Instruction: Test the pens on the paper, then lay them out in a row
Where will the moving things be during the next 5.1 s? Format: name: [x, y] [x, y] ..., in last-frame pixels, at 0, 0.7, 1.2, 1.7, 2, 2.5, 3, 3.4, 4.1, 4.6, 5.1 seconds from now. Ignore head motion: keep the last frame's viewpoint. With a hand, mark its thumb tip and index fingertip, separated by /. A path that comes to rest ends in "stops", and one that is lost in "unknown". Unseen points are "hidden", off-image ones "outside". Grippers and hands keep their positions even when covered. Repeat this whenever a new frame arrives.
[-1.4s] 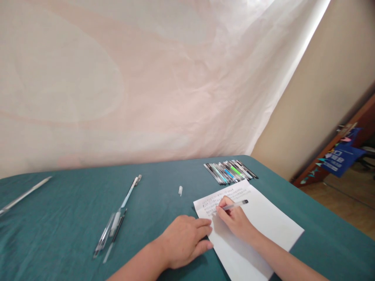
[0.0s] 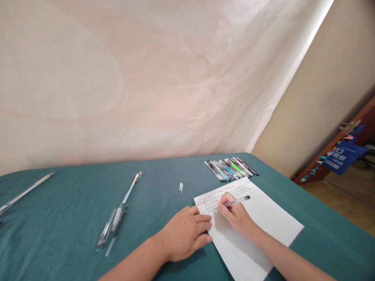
clear pen with black end: [233, 203] [233, 203] [235, 201] [234, 201] [234, 202] [237, 198] [214, 191] [198, 191] [200, 191] [202, 197] [192, 190]
small translucent pen cap: [181, 187] [181, 187] hidden hidden hidden hidden [180, 181] [176, 179] [181, 180] [185, 182] [178, 180]
left hand: [213, 241]/[216, 231] [213, 240]/[217, 231] [191, 195]/[195, 193] [180, 188]/[183, 186] [178, 186]/[181, 183] [179, 185]/[181, 182] [179, 179]/[179, 178] [174, 177]/[175, 179] [180, 178]/[180, 182] [182, 180]/[183, 181] [176, 176]/[173, 177]
right hand: [220, 204]/[223, 210] [221, 205]/[224, 210] [221, 203]/[223, 208] [221, 203]/[224, 209] [221, 203]/[223, 209] [223, 201]/[225, 207] [206, 191]/[202, 193] [197, 190]/[194, 190] [197, 191]/[195, 192] [198, 197]/[196, 197] [194, 193]/[190, 191]

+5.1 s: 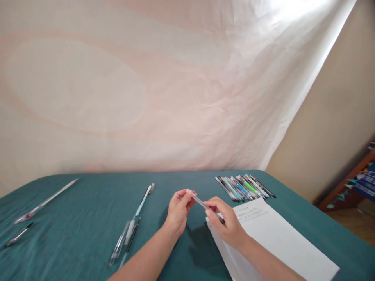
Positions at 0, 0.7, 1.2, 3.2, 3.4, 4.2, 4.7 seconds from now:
clear pen with black end: [208, 208] [217, 189] [222, 191] stops
small translucent pen cap: [193, 195] [211, 180] [214, 179] hidden hidden hidden hidden
light blue pen: [143, 201] [143, 201] [143, 201] hidden hidden [168, 207] [169, 206]
clear pen cap with gray band: [152, 187] [152, 187] [152, 187] [187, 200] [188, 205] stops
thin dark ink refill: hidden hidden hidden hidden hidden [179, 215] [188, 194]
left hand: [190, 191]/[187, 192] [189, 195]/[181, 188] [192, 201]/[189, 193] [187, 210]/[191, 213] [185, 211]/[191, 207] [171, 200]/[177, 197] [173, 200]/[178, 195]
right hand: [209, 211]/[205, 209] [224, 194]/[223, 198] [215, 199]/[217, 201] [188, 235]/[189, 238] [188, 236]/[189, 240] [181, 197]/[188, 199] [188, 184]/[189, 191]

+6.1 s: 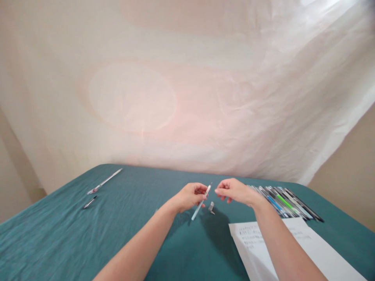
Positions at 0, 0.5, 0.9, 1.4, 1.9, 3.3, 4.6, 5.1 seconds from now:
small pen tip cone: [213, 212] [211, 209] [219, 194] [221, 188] [216, 192] [215, 191] hidden hidden
left hand: [210, 199]/[212, 194] [209, 199]/[211, 194] [208, 200]/[212, 195] [209, 202]/[214, 198] [209, 203]/[216, 199] [212, 198]/[216, 201] [213, 199]/[218, 197] [214, 198]/[218, 196]
right hand: [216, 192]/[217, 194] [213, 217]/[215, 215] [220, 196]/[220, 196] [220, 188]/[217, 186] [218, 194]/[216, 192] [216, 192]/[215, 193] [218, 186]/[220, 193] [218, 184]/[220, 193]

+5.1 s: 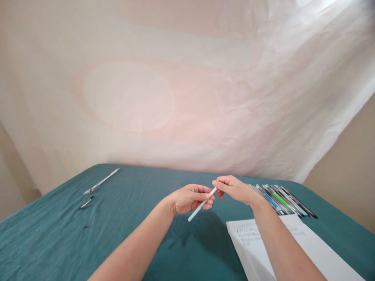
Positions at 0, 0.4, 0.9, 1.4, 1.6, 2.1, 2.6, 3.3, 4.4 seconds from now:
light blue pen: [202, 205] [202, 205] [202, 203] [217, 199] [252, 201] [278, 238] [279, 239] stops
small pen tip cone: hidden hidden [212, 183] [210, 186] [234, 197] [250, 226] [255, 239] stops
left hand: [211, 197]/[215, 195] [211, 198]/[216, 196] [210, 193]/[212, 191] [214, 191]/[218, 194] [243, 230]/[247, 233] outside/[263, 259] stops
right hand: [215, 183]/[217, 192] [217, 187]/[216, 190] [216, 182]/[214, 179] [224, 205]/[214, 201] [252, 205]/[246, 202] [261, 231]/[258, 232] [262, 234]/[266, 242] stops

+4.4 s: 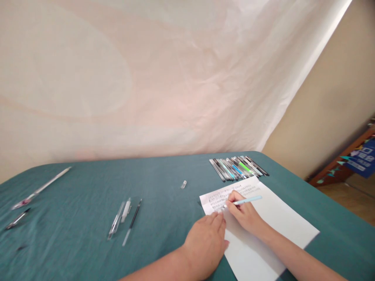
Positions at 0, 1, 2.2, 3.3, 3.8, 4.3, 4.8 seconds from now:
light blue pen: [242, 201] [246, 198] [214, 194] [194, 205] [197, 206] [193, 199] [211, 174]
clear pen cap with gray band: [184, 184] [184, 184] hidden [178, 183] [183, 184] [178, 185] [203, 166]
small pen tip cone: [223, 207] [226, 204] [193, 181] hidden hidden hidden hidden
left hand: [231, 242]/[227, 221] [226, 234]/[224, 224] [177, 179]/[181, 173] [177, 178]/[179, 177] [180, 178]/[187, 178] [175, 177]/[179, 177] [175, 178]/[175, 177]
right hand: [228, 203]/[231, 207] [231, 198]/[234, 205] [206, 192]/[203, 191] [196, 212]/[185, 202] [198, 212]/[186, 203] [196, 204]/[191, 199] [215, 177]/[217, 179]

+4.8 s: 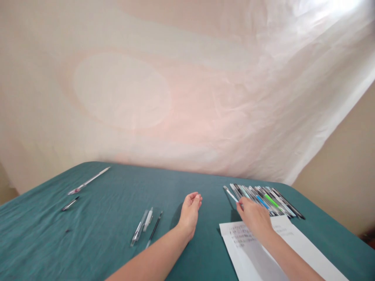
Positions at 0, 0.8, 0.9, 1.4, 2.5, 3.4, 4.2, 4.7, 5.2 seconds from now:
clear pen barrel with clip: [139, 228] [139, 228] [139, 228] [136, 234] [193, 215] [182, 207] [180, 204] [183, 208] [184, 209]
frosted white pen grip: [148, 219] [148, 219] [148, 219] [147, 223] hidden [195, 219] stops
black ink refill: [155, 229] [155, 229] [154, 231] [147, 247] [201, 222] [211, 201] [189, 189] [188, 191] [192, 194]
left hand: [198, 196]/[198, 194] [206, 213]/[208, 206] [193, 213]/[195, 206] [144, 217]/[142, 215] [195, 220]/[194, 215] [192, 210]/[194, 204] [187, 198]/[189, 194] [188, 200]/[190, 193] [189, 203]/[190, 199]
right hand: [239, 203]/[241, 207] [219, 216]/[221, 220] [207, 225]/[209, 230] [156, 243]/[146, 243] [209, 219]/[205, 221] [215, 203]/[212, 204] [204, 212]/[201, 213] [199, 221]/[199, 223] [208, 226]/[203, 226]

